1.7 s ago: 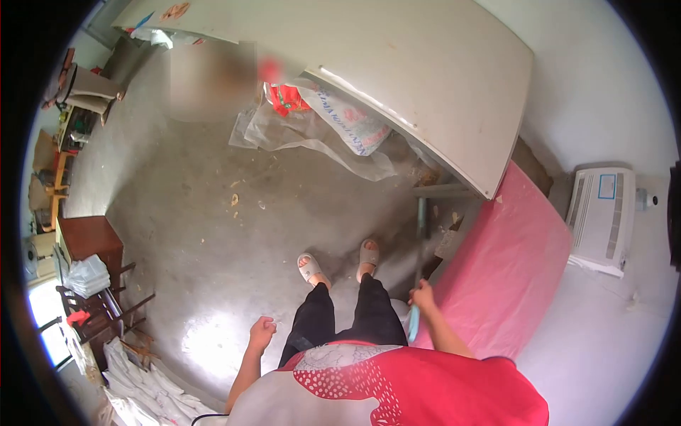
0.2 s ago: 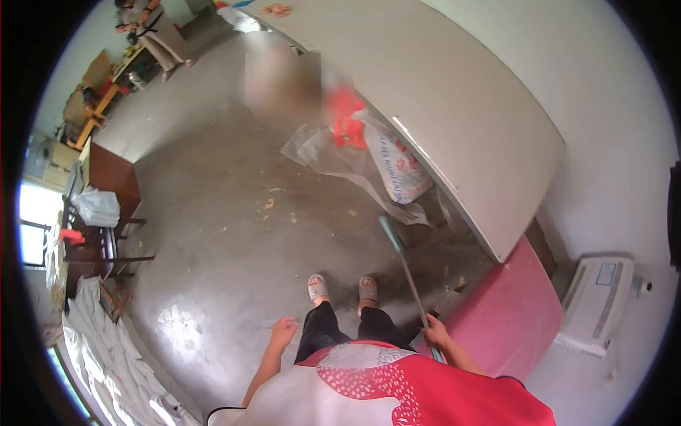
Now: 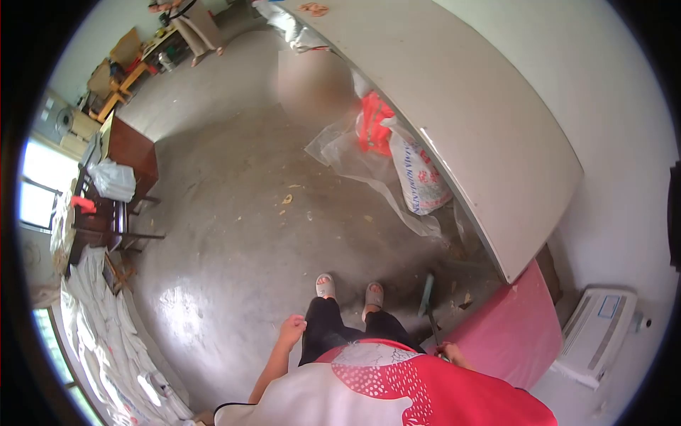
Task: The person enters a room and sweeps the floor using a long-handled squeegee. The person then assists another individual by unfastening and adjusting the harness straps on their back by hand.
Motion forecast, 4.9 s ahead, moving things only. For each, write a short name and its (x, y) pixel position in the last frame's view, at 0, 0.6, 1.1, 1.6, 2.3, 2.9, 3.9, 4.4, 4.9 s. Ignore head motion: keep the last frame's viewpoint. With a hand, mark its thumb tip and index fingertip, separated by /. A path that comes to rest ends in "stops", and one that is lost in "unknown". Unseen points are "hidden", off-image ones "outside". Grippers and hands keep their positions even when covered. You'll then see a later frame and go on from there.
long-handled light blue squeegee broom: (431, 315) (327, 221) (299, 189) (335, 245) (274, 256) (239, 186) (195, 217) (180, 267) (166, 198)
left hand: (304, 324)/(302, 319) (261, 305)/(260, 302) (247, 295)/(246, 294) (245, 292)/(245, 291) (263, 319)/(264, 320) (260, 299)/(261, 300) (235, 336)/(237, 337) (201, 311)/(203, 312) (171, 272)/(176, 277)
right hand: (435, 343)/(434, 339) (318, 233)/(319, 234) (324, 230)/(323, 212) (384, 285)/(379, 268) (327, 251)/(315, 243) (256, 177)/(255, 179) (203, 209)/(204, 209) (191, 254)/(194, 257) (173, 187)/(174, 190)

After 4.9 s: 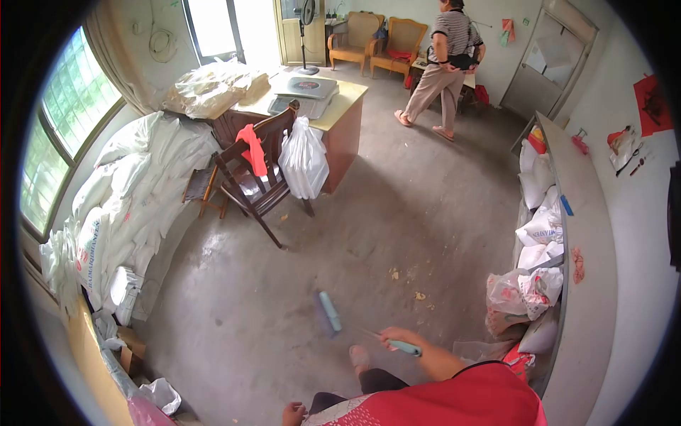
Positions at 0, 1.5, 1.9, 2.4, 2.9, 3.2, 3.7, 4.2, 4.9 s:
long-handled light blue squeegee broom: (362, 330) (349, 279) (284, 274) (266, 266) (379, 217) (364, 229) (332, 211) (299, 191) (224, 156)
dark wooden chair with bags tied on: (259, 170) (259, 170) (259, 170) (259, 170) (259, 170) (253, 168) (242, 183) (208, 208) (193, 230)
left hand: (305, 405)/(300, 402) (250, 338)/(249, 338) (247, 346)/(246, 346) (242, 350)/(242, 350) (244, 174)/(249, 177) (229, 139)/(238, 139) (198, 158)/(206, 159) (152, 170)/(167, 170) (135, 209)/(145, 214)
right hand: (382, 337)/(380, 338) (364, 297)/(365, 298) (301, 294)/(305, 290) (287, 272)/(291, 274) (384, 235)/(383, 236) (373, 246)/(374, 245) (340, 229)/(342, 228) (308, 204)/(310, 204) (228, 158)/(228, 159)

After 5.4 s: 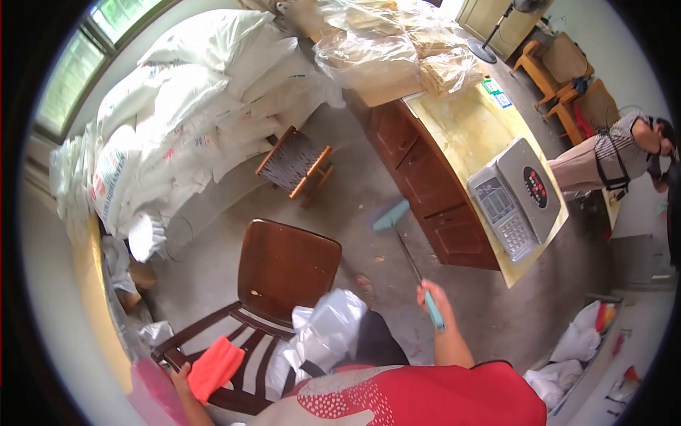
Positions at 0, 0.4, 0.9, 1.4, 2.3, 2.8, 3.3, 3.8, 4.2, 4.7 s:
long-handled light blue squeegee broom: (408, 257) (426, 310) (380, 245) (450, 360) (421, 335) (397, 350) (428, 360) (381, 315) (429, 333) (413, 346)
right hand: (424, 282)/(425, 288) (440, 338)/(439, 339) (395, 262)/(395, 263) (453, 373)/(454, 378) (434, 363)/(435, 356) (406, 381)/(408, 370) (431, 382)/(433, 374) (393, 338)/(394, 326) (442, 356)/(441, 360) (419, 377)/(420, 366)

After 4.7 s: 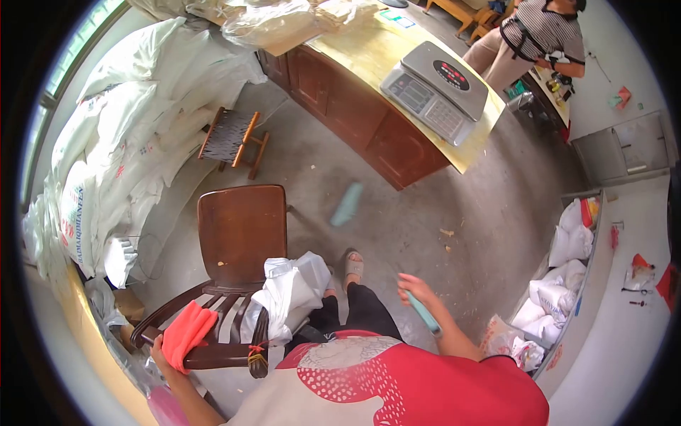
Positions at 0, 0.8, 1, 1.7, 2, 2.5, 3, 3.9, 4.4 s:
long-handled light blue squeegee broom: (381, 253) (461, 262) (447, 253) (451, 238) (455, 240) (453, 248) (460, 285) (470, 302) (432, 356)
dark wooden chair with bags tied on: (234, 282) (237, 282) (251, 281) (266, 271) (278, 272) (331, 238) (376, 204) (382, 227) (428, 250)
left hand: (161, 335)/(162, 332) (160, 336)/(176, 326) (174, 346)/(188, 326) (215, 351)/(218, 338) (236, 337)/(238, 326) (293, 300)/(277, 283) (310, 237)/(311, 230) (303, 256)/(295, 245) (395, 248)/(379, 230)
right hand: (401, 285)/(399, 275) (458, 280)/(458, 280) (458, 279)/(457, 275) (468, 256)/(464, 253) (472, 258)/(473, 257) (465, 269)/(465, 270) (450, 320)/(453, 316) (449, 328)/(453, 324) (408, 389)/(416, 381)

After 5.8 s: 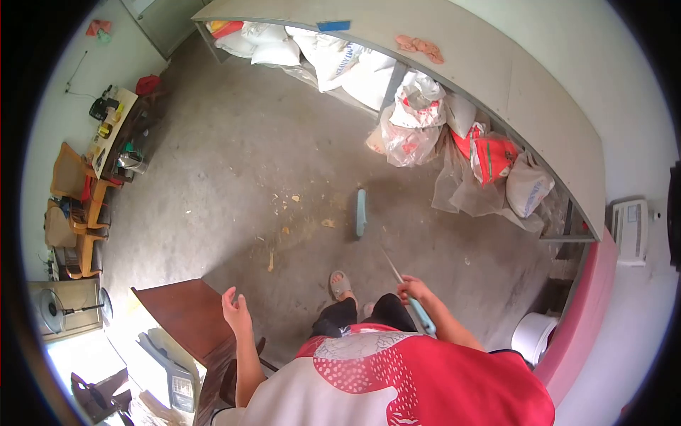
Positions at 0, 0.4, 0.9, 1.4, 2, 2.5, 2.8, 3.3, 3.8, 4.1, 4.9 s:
long-handled light blue squeegee broom: (390, 264) (440, 243) (424, 195) (367, 180) (396, 219) (299, 202) (282, 283) (261, 212) (291, 197) (290, 162) (273, 108)
left hand: (240, 297)/(234, 290) (253, 293)/(248, 288) (287, 274)/(282, 270) (298, 295)/(293, 294) (273, 286)/(269, 284) (262, 310)/(259, 309) (271, 334)/(269, 334) (281, 344)/(280, 343) (267, 322)/(265, 320) (271, 300)/(269, 299) (244, 234)/(244, 234)
right hand: (398, 288)/(402, 276) (440, 262)/(442, 260) (451, 229)/(446, 217) (384, 197)/(384, 198) (456, 238)/(441, 226) (339, 218)/(332, 205) (308, 270)/(306, 270) (285, 205)/(284, 198) (312, 186)/(308, 184) (328, 156)/(325, 151) (293, 106)/(296, 106)

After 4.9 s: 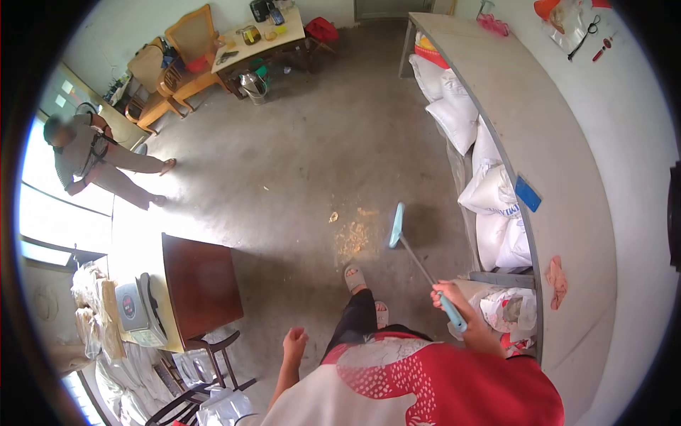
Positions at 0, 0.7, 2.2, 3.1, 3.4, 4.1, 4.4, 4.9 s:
long-handled light blue squeegee broom: (418, 263) (401, 199) (410, 84) (360, 57) (352, 46) (334, 13) (322, 6) (293, 15)
left hand: (302, 335)/(301, 332) (281, 271)/(280, 269) (347, 189)/(343, 193) (307, 134)/(304, 138) (328, 82)/(324, 87) (303, 34)/(301, 37) (282, 33)/(280, 37) (276, 39)/(275, 45)
right hand: (434, 286)/(435, 285) (419, 219)/(421, 220) (425, 94)/(424, 94) (369, 66)/(371, 66) (371, 44)/(368, 48) (347, 9)/(347, 10) (320, 6)/(320, 7) (287, 15)/(287, 16)

